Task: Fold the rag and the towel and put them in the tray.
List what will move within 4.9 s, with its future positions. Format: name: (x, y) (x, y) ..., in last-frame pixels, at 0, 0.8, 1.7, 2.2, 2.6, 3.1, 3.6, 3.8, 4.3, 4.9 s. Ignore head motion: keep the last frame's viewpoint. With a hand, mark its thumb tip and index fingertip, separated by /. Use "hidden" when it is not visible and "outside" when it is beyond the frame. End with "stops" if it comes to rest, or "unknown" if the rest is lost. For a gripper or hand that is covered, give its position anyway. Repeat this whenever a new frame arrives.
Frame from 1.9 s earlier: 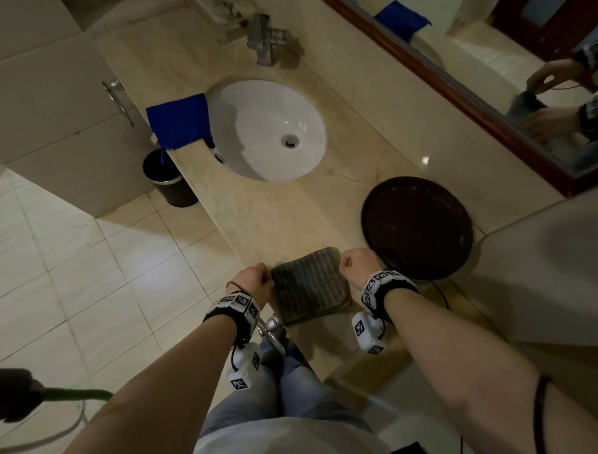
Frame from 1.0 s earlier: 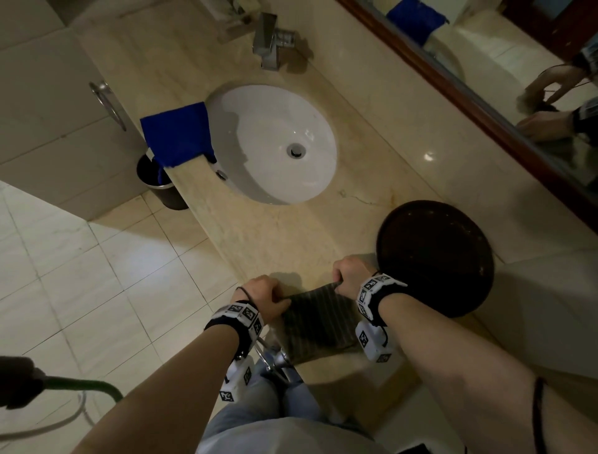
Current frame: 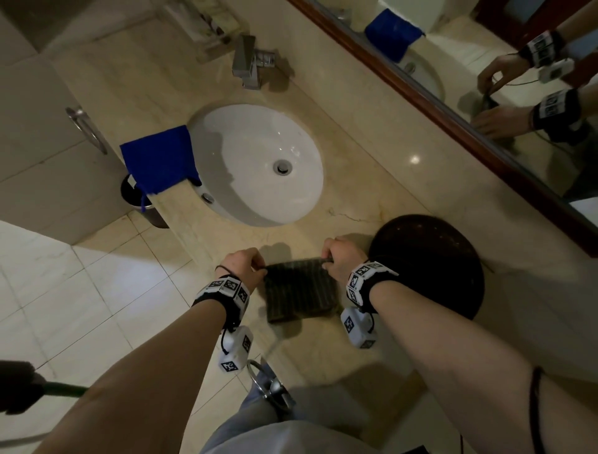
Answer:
dark gray striped rag: (300, 289) (302, 303) (299, 303) (329, 284) (389, 292) (418, 292) (413, 295) (414, 295) (424, 301) (437, 308)
left hand: (263, 269)/(261, 265) (266, 322)/(270, 316) (269, 308)/(264, 291) (297, 287)/(297, 281) (363, 286)/(363, 275) (399, 284)/(394, 270) (394, 290)/(390, 274) (390, 288)/(387, 272) (321, 255)/(318, 249) (157, 231)/(157, 226)
right hand: (324, 262)/(326, 258) (340, 322)/(335, 314) (325, 295)/(328, 286) (356, 281)/(361, 276) (424, 295)/(430, 285) (458, 300)/(462, 284) (459, 306)/(460, 289) (465, 304)/(466, 291) (394, 263)/(386, 262) (247, 231)/(241, 234)

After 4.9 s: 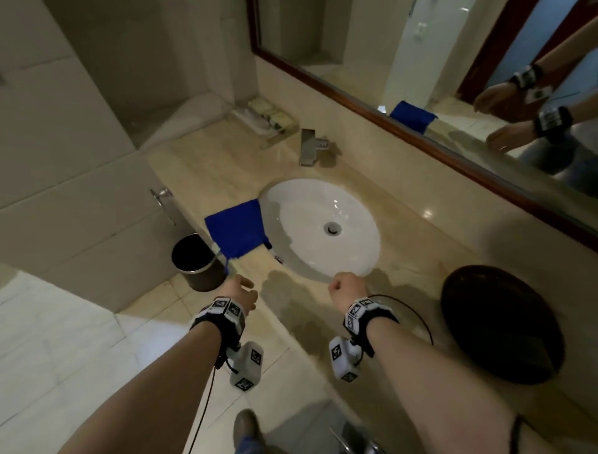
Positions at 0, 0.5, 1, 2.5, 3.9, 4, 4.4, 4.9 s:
blue towel: (236, 228) (236, 228) (236, 228) (245, 229) (272, 246) (268, 259) (304, 310) (340, 356)
left hand: (255, 291)/(252, 287) (208, 265)/(209, 260) (230, 213)/(231, 209) (224, 248)/(233, 241) (277, 229)/(279, 228) (277, 241)/(279, 241) (318, 300)/(317, 297) (373, 350)/(370, 347)
right hand: (336, 287)/(330, 291) (281, 260)/(274, 262) (288, 217)/(285, 221) (244, 245)/(259, 238) (280, 233)/(281, 234) (283, 244)/(281, 244) (327, 312)/(327, 316) (383, 376)/(383, 385)

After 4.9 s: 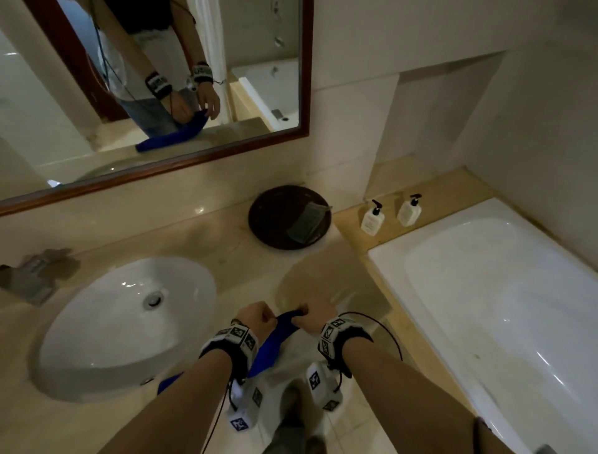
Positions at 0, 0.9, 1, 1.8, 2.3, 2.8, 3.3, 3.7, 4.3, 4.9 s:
blue towel: (268, 348) (299, 276) (306, 271) (280, 307) (283, 307) (301, 281) (239, 200) (287, 178) (288, 197) (276, 186)
left hand: (273, 316)/(270, 317) (300, 255)/(296, 259) (302, 251)/(298, 255) (315, 265)/(305, 270) (329, 270)/(311, 269) (279, 264)/(279, 264) (123, 199)/(125, 204) (186, 192)/(175, 193) (276, 221)/(274, 219) (283, 214)/(273, 220)
right hand: (293, 317)/(299, 320) (320, 256)/(329, 252) (320, 253)/(330, 251) (326, 267)/(316, 267) (322, 266)/(320, 265) (307, 249)/(304, 256) (278, 146)/(272, 150) (272, 142)/(265, 151) (276, 156)/(272, 164) (257, 143)/(252, 147)

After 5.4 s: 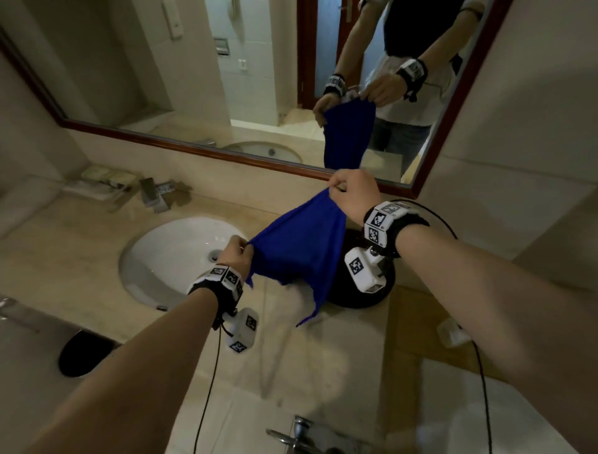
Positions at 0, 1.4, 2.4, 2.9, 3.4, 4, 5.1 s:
blue towel: (301, 245) (242, 259) (221, 383) (252, 352) (261, 353) (268, 357) (270, 356)
left hand: (252, 244)/(249, 247) (191, 206)/(189, 210) (160, 364)/(159, 366) (214, 305)/(213, 309) (220, 302)/(213, 302) (206, 357)/(200, 348) (189, 361)/(189, 356)
right hand: (333, 186)/(326, 189) (348, 242)/(342, 245) (296, 424)/(291, 424) (324, 344)/(322, 346) (326, 332)/(329, 335) (291, 314)/(293, 317) (222, 305)/(225, 302)

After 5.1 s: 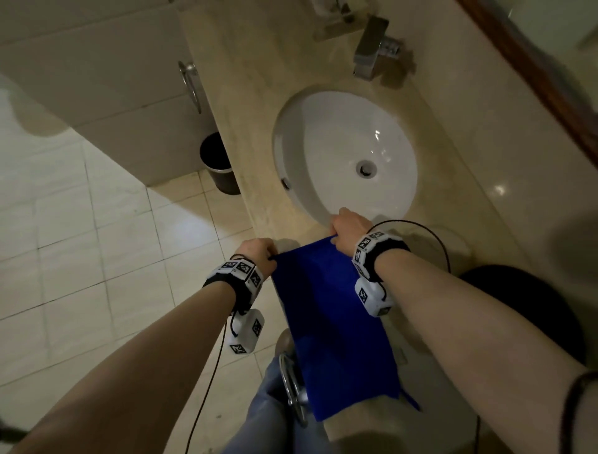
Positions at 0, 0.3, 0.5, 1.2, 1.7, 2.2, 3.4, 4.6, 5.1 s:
blue towel: (335, 328) (338, 336) (341, 353) (347, 365) (347, 365) (344, 337) (348, 310) (345, 308) (409, 290)
left hand: (271, 260)/(273, 253) (276, 269)/(278, 263) (285, 298)/(288, 294) (316, 404)/(322, 398) (304, 340)/(298, 323) (303, 300)/(303, 289) (308, 298)/(311, 290) (310, 297)/(307, 280) (373, 265)/(374, 265)
right hand: (335, 237)/(339, 235) (347, 253)/(349, 249) (365, 290)/(364, 286) (403, 394)/(397, 390) (386, 323)/(382, 317) (381, 297)/(379, 295) (398, 316)/(394, 311) (381, 303)/(386, 299) (446, 295)/(454, 290)

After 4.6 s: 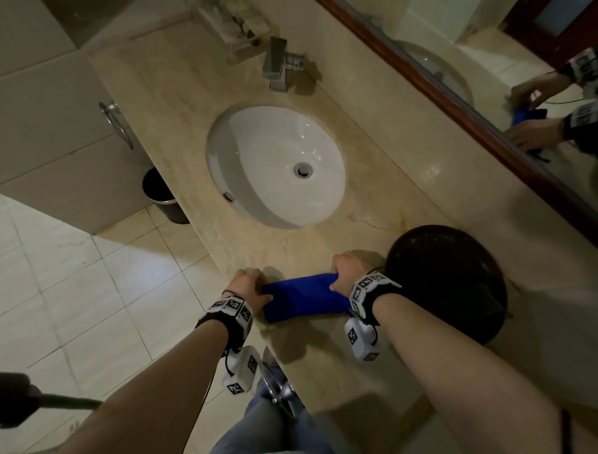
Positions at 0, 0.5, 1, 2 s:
blue towel: (304, 296) (353, 264) (442, 263) (441, 259)
left hand: (270, 295)/(264, 280) (319, 250)/(319, 250) (413, 256)/(403, 252) (414, 252)/(406, 257)
right hand: (334, 282)/(338, 278) (383, 260)/(390, 254) (475, 261)/(478, 248) (492, 256)/(486, 259)

